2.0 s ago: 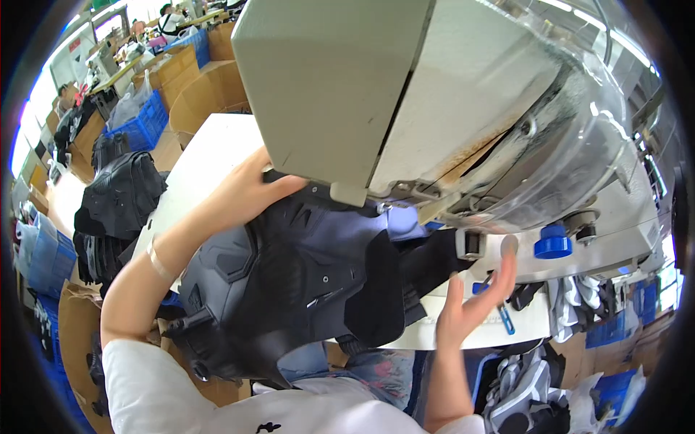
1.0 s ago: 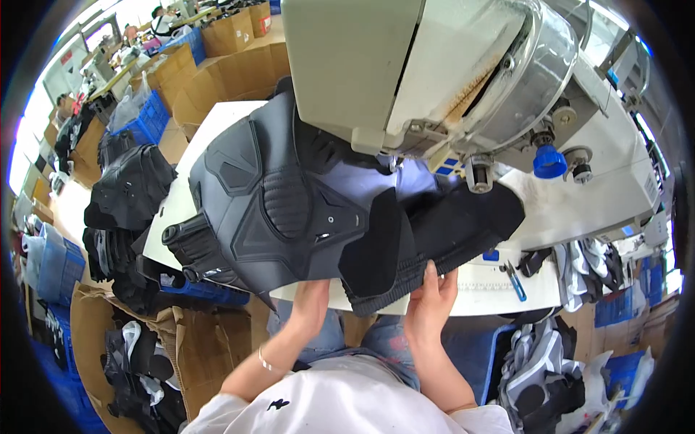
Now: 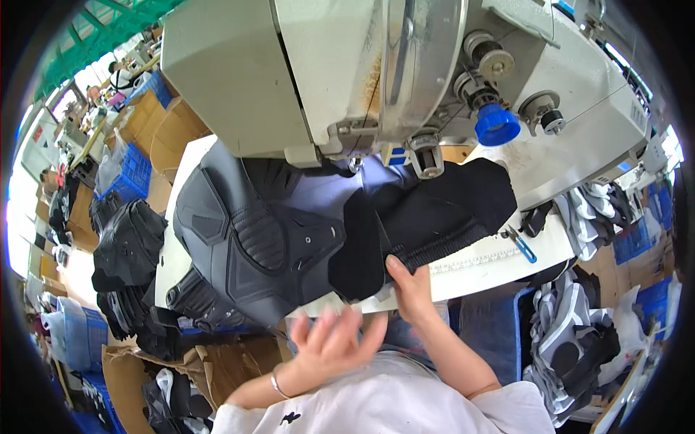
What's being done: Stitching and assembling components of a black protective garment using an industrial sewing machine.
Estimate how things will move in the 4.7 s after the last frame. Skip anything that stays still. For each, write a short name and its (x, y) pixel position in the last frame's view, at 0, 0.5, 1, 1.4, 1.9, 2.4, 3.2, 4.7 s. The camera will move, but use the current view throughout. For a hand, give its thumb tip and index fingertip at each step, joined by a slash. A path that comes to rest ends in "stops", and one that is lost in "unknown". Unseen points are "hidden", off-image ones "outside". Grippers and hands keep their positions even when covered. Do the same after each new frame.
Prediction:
black molded panel with stitched fabric collar: (312, 241) (308, 219) (310, 229) (316, 234) (319, 229) (317, 228) (314, 216) (313, 201)
left hand: (356, 314)/(374, 310) (325, 270)/(347, 250) (348, 271)/(358, 257) (359, 272)/(366, 256) (362, 262)/(369, 246) (361, 256)/(373, 238) (347, 262)/(360, 244) (342, 242)/(353, 231)
right hand: (386, 259)/(390, 237) (378, 269)/(379, 244) (384, 270)/(390, 245) (401, 263)/(402, 240) (402, 255)/(407, 230) (403, 243)/(405, 221) (395, 247)/(395, 224) (384, 236)/(375, 222)

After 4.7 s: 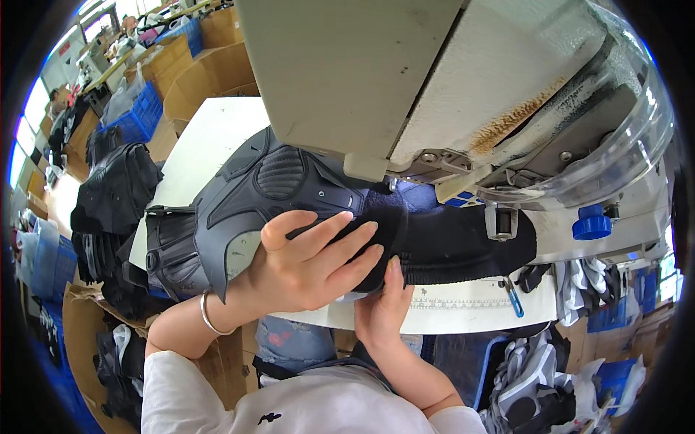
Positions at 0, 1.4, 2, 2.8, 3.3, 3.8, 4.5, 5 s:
black molded panel with stitched fabric collar: (331, 204) (359, 198) (306, 302) hidden (113, 350) hidden hidden hidden
gray and black padded lining: hidden hidden hidden hidden hidden hidden (546, 401) (531, 398)
left hand: (355, 259)/(370, 251) (336, 243)/(354, 231) (242, 259)/(249, 239) unknown
right hand: (393, 260)/(387, 242) (380, 254)/(380, 234) (325, 340)/(310, 300) (258, 350)/(246, 341) (304, 329)/(296, 325) (459, 364)/(455, 355) (584, 413)/(587, 415) (573, 416)/(575, 416)

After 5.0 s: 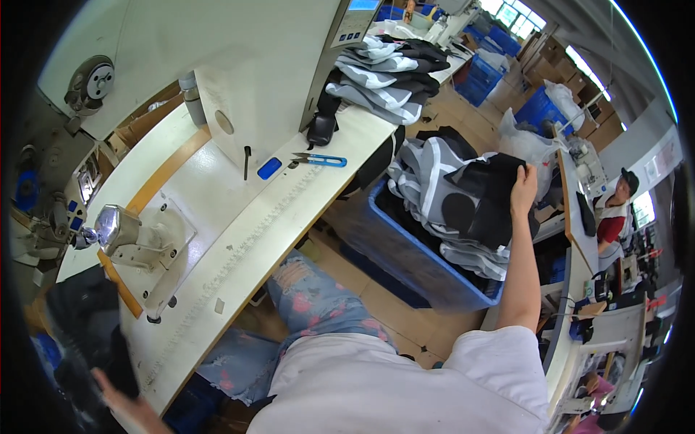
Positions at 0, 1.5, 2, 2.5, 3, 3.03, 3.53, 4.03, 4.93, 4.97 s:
black molded armor panel: (89, 331) (139, 348) stops
gray and black padded lining: hidden (424, 245) (388, 292) (377, 304) (345, 309) (346, 310) (369, 309) (396, 327) (365, 291) (362, 291)
gray and black padded lining: (462, 199) (487, 217) (514, 218) (513, 222) hidden hidden hidden hidden hidden hidden
gray and black padded lining: hidden hidden hidden (409, 304) (512, 180) (519, 179) (472, 212) stops
left hand: (90, 371)/(95, 364) (398, 250)/(404, 239) (362, 288)/(377, 278) (355, 296)/(372, 280) (310, 294)/(316, 281) (314, 298)/(324, 283) (366, 320)/(383, 309) (381, 335)/(392, 322) (360, 285)/(354, 281) (356, 281)/(353, 279)
right hand: (525, 168)/(527, 166) (526, 222)/(527, 215) (524, 242)/(537, 243) (424, 309)/(414, 277) (543, 210)/(542, 201) (541, 211)/(541, 203) (508, 232)/(521, 218) (362, 290)/(365, 288) (366, 255)/(348, 229) (372, 253)/(350, 218)

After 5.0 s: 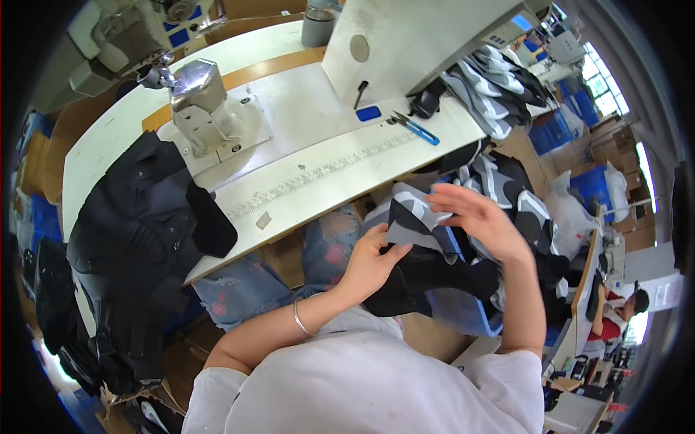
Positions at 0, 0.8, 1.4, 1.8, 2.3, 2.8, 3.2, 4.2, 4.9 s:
black molded armor panel: (141, 244) (141, 244) (128, 246) (142, 237) (147, 232) (142, 230) (142, 225) (153, 223) (163, 226)
gray and black padded lining: (418, 260) (313, 206) (240, 165) (251, 163) (250, 164) (245, 164) (247, 157) (256, 154) (260, 148)
left hand: (412, 251)/(407, 247) (176, 154)/(148, 127) (107, 124)/(109, 145) (118, 115)/(130, 120) (122, 121)/(130, 113) (120, 122)/(123, 112) (124, 117)/(125, 105) (125, 121)/(131, 115) (134, 116)/(145, 121)
right hand: (452, 226)/(439, 188) (300, 140)/(313, 142) (227, 85)/(236, 65) (230, 90)/(226, 82) (228, 98)/(227, 90) (226, 99)/(220, 90) (229, 89)/(227, 81) (227, 85)/(233, 81) (234, 83)/(242, 77)

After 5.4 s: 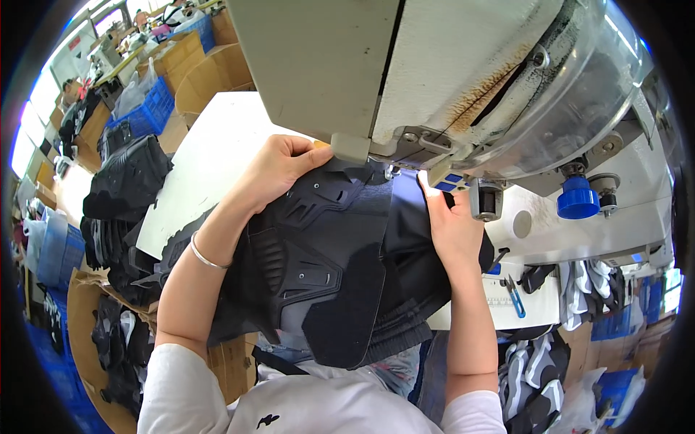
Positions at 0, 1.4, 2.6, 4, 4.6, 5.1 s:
black molded armor panel: (288, 255) (293, 238) (292, 229) (277, 224) (277, 220) (271, 214)
gray and black padded lining: (415, 266) (424, 249) (428, 241) (451, 234) (452, 240) (448, 240)
left hand: (330, 147)/(330, 161) (341, 140)/(337, 148) (333, 128)/(325, 114) (355, 275)/(355, 248) (338, 266)/(361, 243) (344, 267)/(362, 251)
right hand: (425, 187)/(431, 179) (438, 179)/(443, 175) (436, 175)/(438, 166) (427, 270)/(454, 248) (386, 271)/(392, 252) (378, 276)/(390, 253)

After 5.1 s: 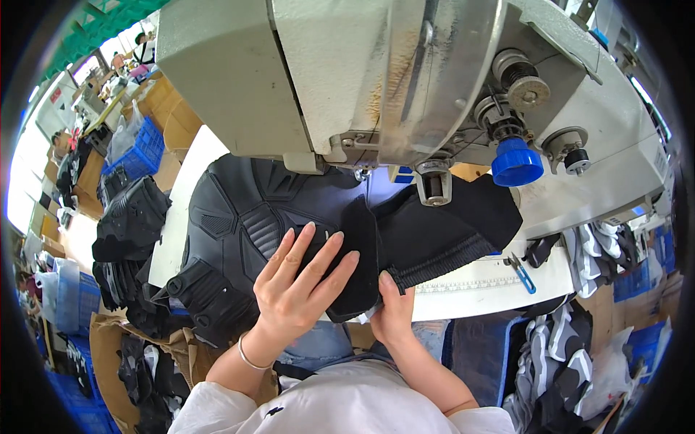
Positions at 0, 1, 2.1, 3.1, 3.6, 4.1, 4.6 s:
black molded armor panel: (261, 233) (261, 233) (261, 224) (262, 191) (259, 184) (261, 184) (256, 191)
gray and black padded lining: (440, 230) (442, 217) (436, 223) (434, 227) (429, 226) (428, 219) (425, 226)
left hand: (336, 272)/(350, 254) (347, 267)/(359, 249) (355, 266)/(365, 247) (331, 250)/(344, 237) (325, 239)/(338, 227) (323, 234)/(340, 217) (310, 240)/(328, 224)
right hand: (376, 276)/(385, 252) (402, 257)/(398, 239) (384, 252)/(379, 238) (372, 248)/(364, 236) (357, 247)/(364, 228) (360, 242)/(371, 223) (360, 254)/(367, 231)

